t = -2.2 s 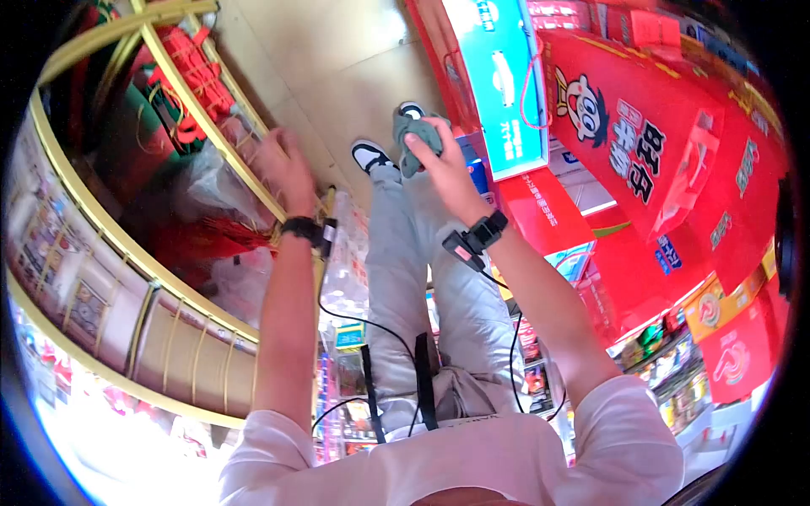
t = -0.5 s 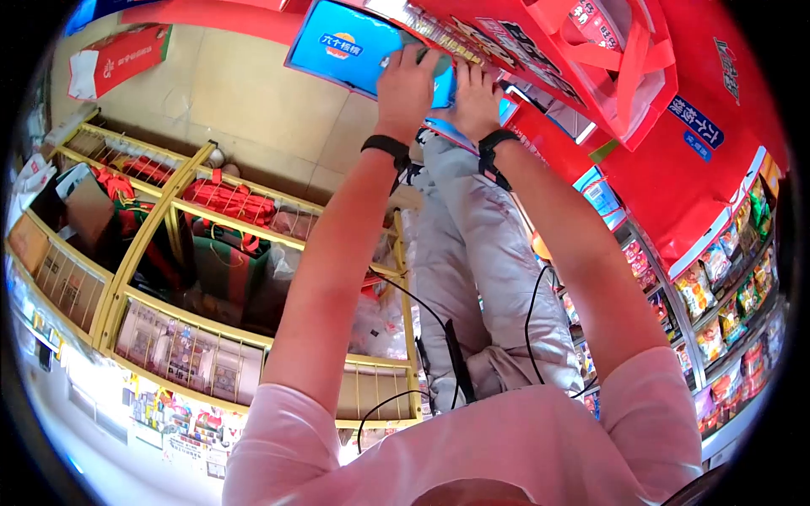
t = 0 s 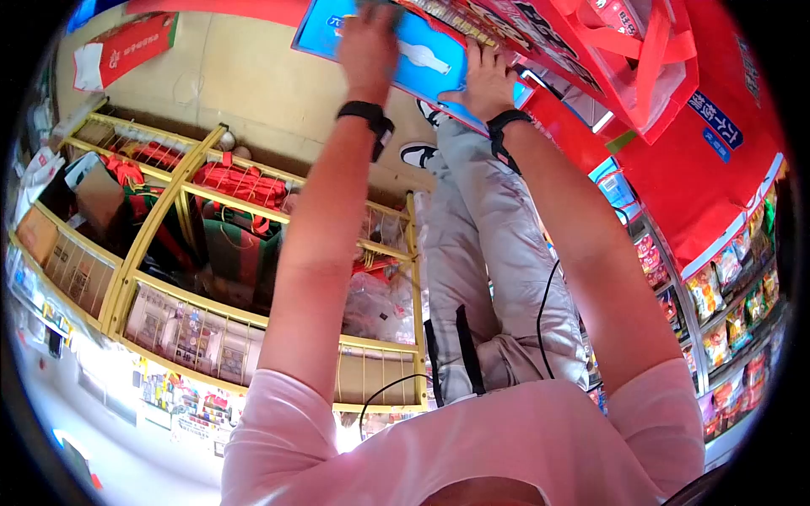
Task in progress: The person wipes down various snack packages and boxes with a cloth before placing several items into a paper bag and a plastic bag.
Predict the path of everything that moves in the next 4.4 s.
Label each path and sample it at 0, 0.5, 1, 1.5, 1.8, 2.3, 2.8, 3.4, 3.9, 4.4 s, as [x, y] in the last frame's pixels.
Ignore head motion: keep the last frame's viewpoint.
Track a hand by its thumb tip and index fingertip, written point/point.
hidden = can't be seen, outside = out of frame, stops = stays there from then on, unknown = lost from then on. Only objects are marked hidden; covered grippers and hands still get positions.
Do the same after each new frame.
dark green cloth: [383, 13] [343, 50] [389, 186] [348, 322] [324, 408] [262, 456] [263, 445] [248, 456] [229, 467] [274, 475]
red and clear rice cracker bag: hidden hidden hidden [199, 380] [199, 380] [199, 380] [197, 378] [184, 433] [191, 442] [245, 449]
left hand: [386, 29]/[392, 8] [340, 43]/[335, 41] [394, 186]/[378, 176] [346, 325]/[333, 313] [327, 412]/[307, 399] [263, 457]/[251, 451] [265, 446]/[257, 442] [244, 455]/[245, 454] [225, 466]/[228, 465] [275, 475]/[278, 473]
right hand: [445, 94]/[472, 35] [440, 94]/[468, 38] [438, 87]/[465, 31] [471, 163]/[484, 181] [364, 334]/[461, 339] [207, 436]/[202, 426] [229, 394]/[220, 392] [183, 459]/[185, 450] [182, 469]/[186, 469] [206, 466]/[210, 464]

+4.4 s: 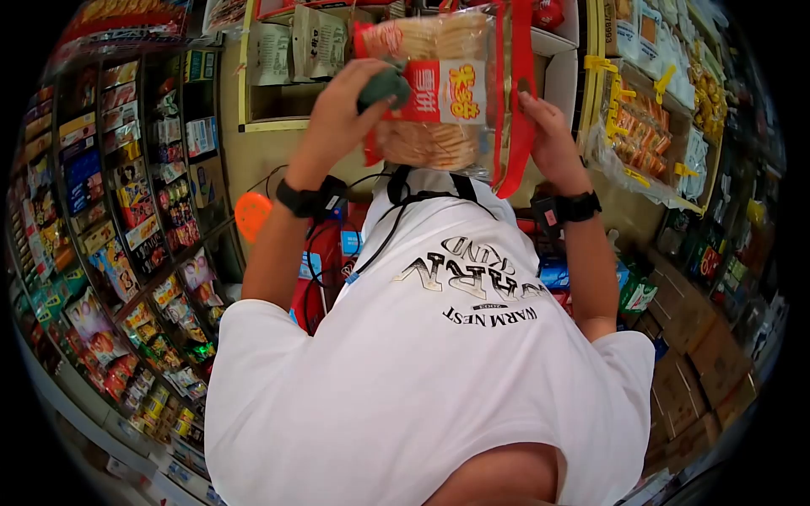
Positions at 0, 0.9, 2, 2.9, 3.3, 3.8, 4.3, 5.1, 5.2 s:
dark green cloth: [383, 90] [457, 129] [410, 143] [488, 164] [412, 69] [386, 194] [318, 173] [314, 133] [315, 128]
red and clear rice cracker bag: [440, 91] [431, 112] [429, 111] [431, 100] [430, 114] [433, 112] [447, 98] [456, 55] [429, 50]
left hand: [382, 87]/[375, 56] [435, 150]/[466, 143] [398, 137]/[422, 115] [474, 176]/[493, 166] [418, 79]/[428, 51] [380, 203]/[395, 182] [315, 179]/[322, 159] [314, 139]/[318, 113] [317, 135]/[322, 109]
right hand: [539, 86]/[523, 96] [502, 103]/[506, 117] [482, 109]/[491, 100] [484, 111]/[484, 109] [484, 111]/[481, 110] [503, 106]/[496, 105] [488, 48]/[493, 52] outside [494, 8]/[521, 16]

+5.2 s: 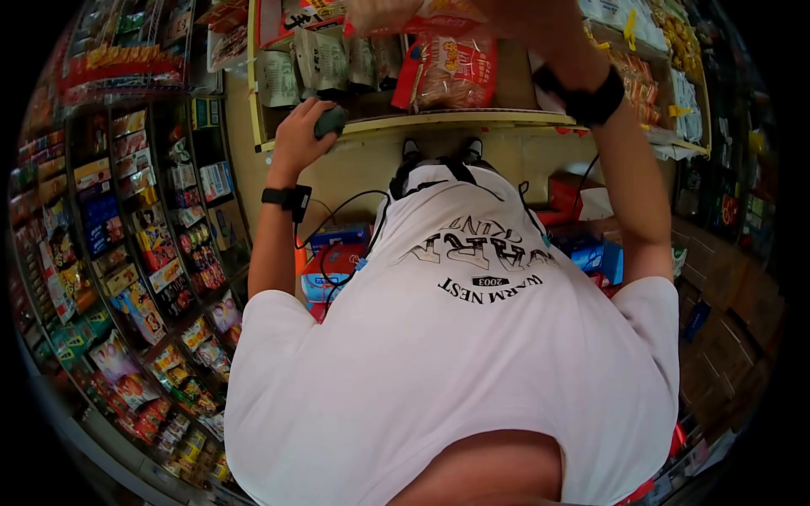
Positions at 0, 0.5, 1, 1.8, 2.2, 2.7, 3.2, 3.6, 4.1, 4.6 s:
dark green cloth: [330, 121] [372, 82] [420, 64] [486, 102] [460, 15] [512, 66] [518, 52] [515, 52] [514, 52] [501, 50]
red and clear rice cracker bag: [418, 13] [448, 85] [451, 87] [448, 84] [457, 95] [455, 92] [457, 96] stops
left hand: [333, 129]/[334, 103] [369, 89]/[372, 60] [418, 76]/[425, 52] [476, 104]/[489, 82] [462, 24]/[467, 5] [504, 70]/[525, 62] [519, 57]/[525, 42] [515, 56]/[522, 42] [513, 56]/[521, 41] [499, 57]/[511, 40]
right hand: outside [482, 151]/[484, 139] [477, 107]/[479, 67] [491, 99]/[508, 64] [496, 111]/[506, 78] [498, 112]/[505, 85] [496, 112]/[504, 83] [494, 113]/[502, 83] [493, 113]/[503, 84] [488, 115]/[495, 90]

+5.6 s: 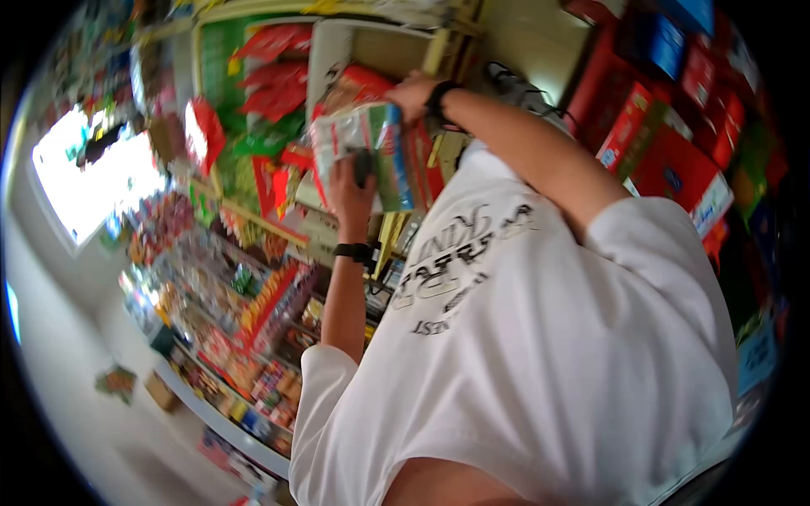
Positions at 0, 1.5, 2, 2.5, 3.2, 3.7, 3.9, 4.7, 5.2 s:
dark green cloth: [362, 166] [320, 193] [337, 168] [357, 141] [370, 74] [353, 161] [359, 179] [358, 174] [351, 172]
red and clear rice cracker bag: [370, 152] [330, 162] [294, 109] [329, 78] [343, 43] [393, 43] [331, 94] [344, 68] [344, 68]
red and clear rice cracker bag: [354, 89] [354, 89] [354, 89] [354, 89] [354, 89] [354, 89] [354, 89] [344, 117] [357, 102]
left hand: [368, 171]/[355, 151] [327, 191]/[310, 179] [318, 158]/[314, 150] [349, 119]/[342, 113] [380, 70]/[370, 65] [348, 156]/[340, 148] [355, 176]/[348, 166] [362, 172]/[348, 166] [364, 174]/[339, 160]
right hand: [406, 128]/[398, 106] [294, 148]/[311, 144] [250, 182]/[261, 176] [287, 111]/[295, 112] [333, 53]/[341, 44] [345, 26]/[347, 28] [272, 89]/[256, 78] [332, 175]/[346, 152] [317, 134]/[327, 120]

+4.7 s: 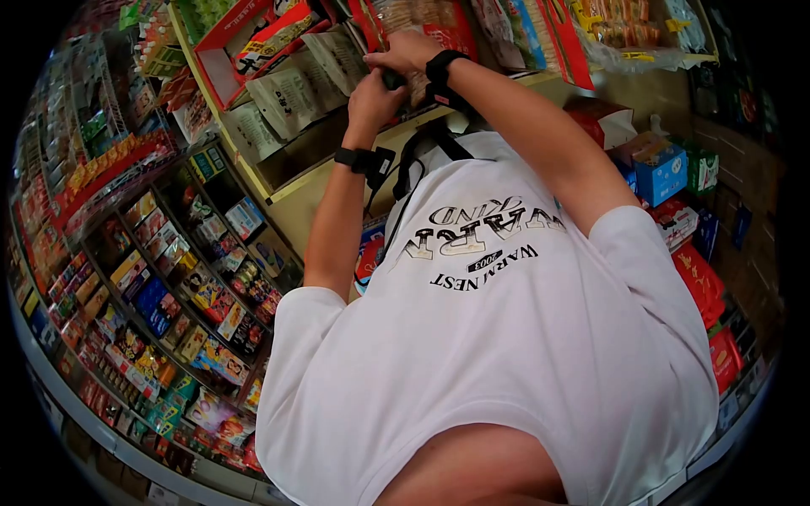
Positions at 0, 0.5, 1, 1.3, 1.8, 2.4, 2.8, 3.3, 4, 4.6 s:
dark green cloth: [394, 81] [455, 77] [383, 61] [407, 49] [385, 63] [315, 84] [353, 10] outside [441, 62] [358, 60]
red and clear rice cracker bag: [418, 28] [457, 32] [464, 51] [479, 56] [463, 41] [434, 37] [436, 27] [433, 25] [456, 34] [461, 84]
left hand: [406, 84]/[388, 66] [464, 91]/[457, 58] [390, 60]/[387, 22] [413, 39]/[394, 26] [391, 55]/[373, 40] [306, 68]/[297, 65] [368, 9]/outside [481, 11]/outside [434, 77]/[448, 55] [360, 61]/[335, 47]
right hand: [368, 58]/[394, 54] [424, 16]/[435, 17] [536, 30]/[522, 35] [526, 59]/[518, 67] [470, 23]/[457, 26] [516, 17]/[504, 18] [507, 26]/[507, 23] [494, 31]/[499, 21] [503, 35]/[498, 25] [504, 98]/[484, 87]

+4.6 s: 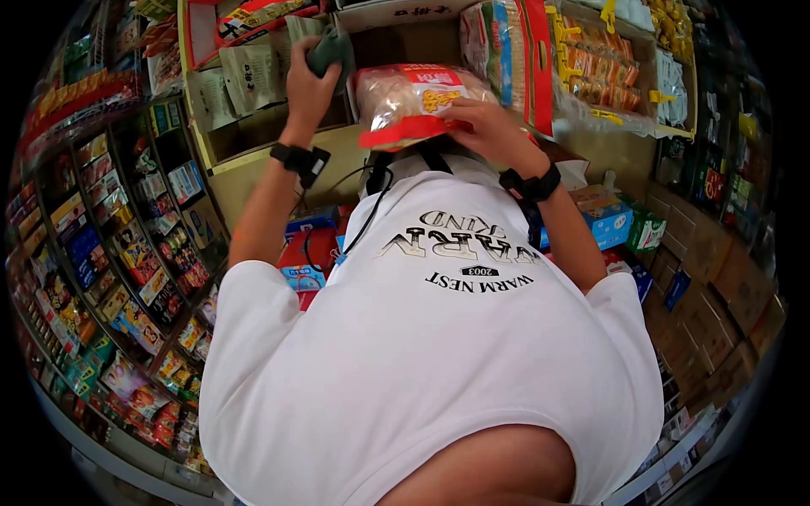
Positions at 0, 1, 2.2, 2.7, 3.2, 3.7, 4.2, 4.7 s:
dark green cloth: [330, 54] [472, 75] [279, 117] [290, 109] [296, 110] [308, 100] [319, 89] [368, 82]
red and clear rice cracker bag: [421, 101] [434, 118] [428, 52] [412, 70] [455, 69] [437, 76] [448, 71] [451, 69]
left hand: [332, 56]/[314, 37] [460, 71]/[479, 56] [278, 115]/[277, 93] [287, 108]/[290, 85] [297, 111]/[299, 89] [310, 104]/[311, 82] [321, 97]/[325, 72] [369, 88]/[382, 62]
right hand: [457, 125]/[441, 110] [447, 143]/[438, 125] [462, 37]/[462, 24] [433, 42]/[426, 26] [487, 46]/[497, 19] [463, 60]/[472, 23] [476, 65]/[501, 37] [472, 80]/[477, 70]

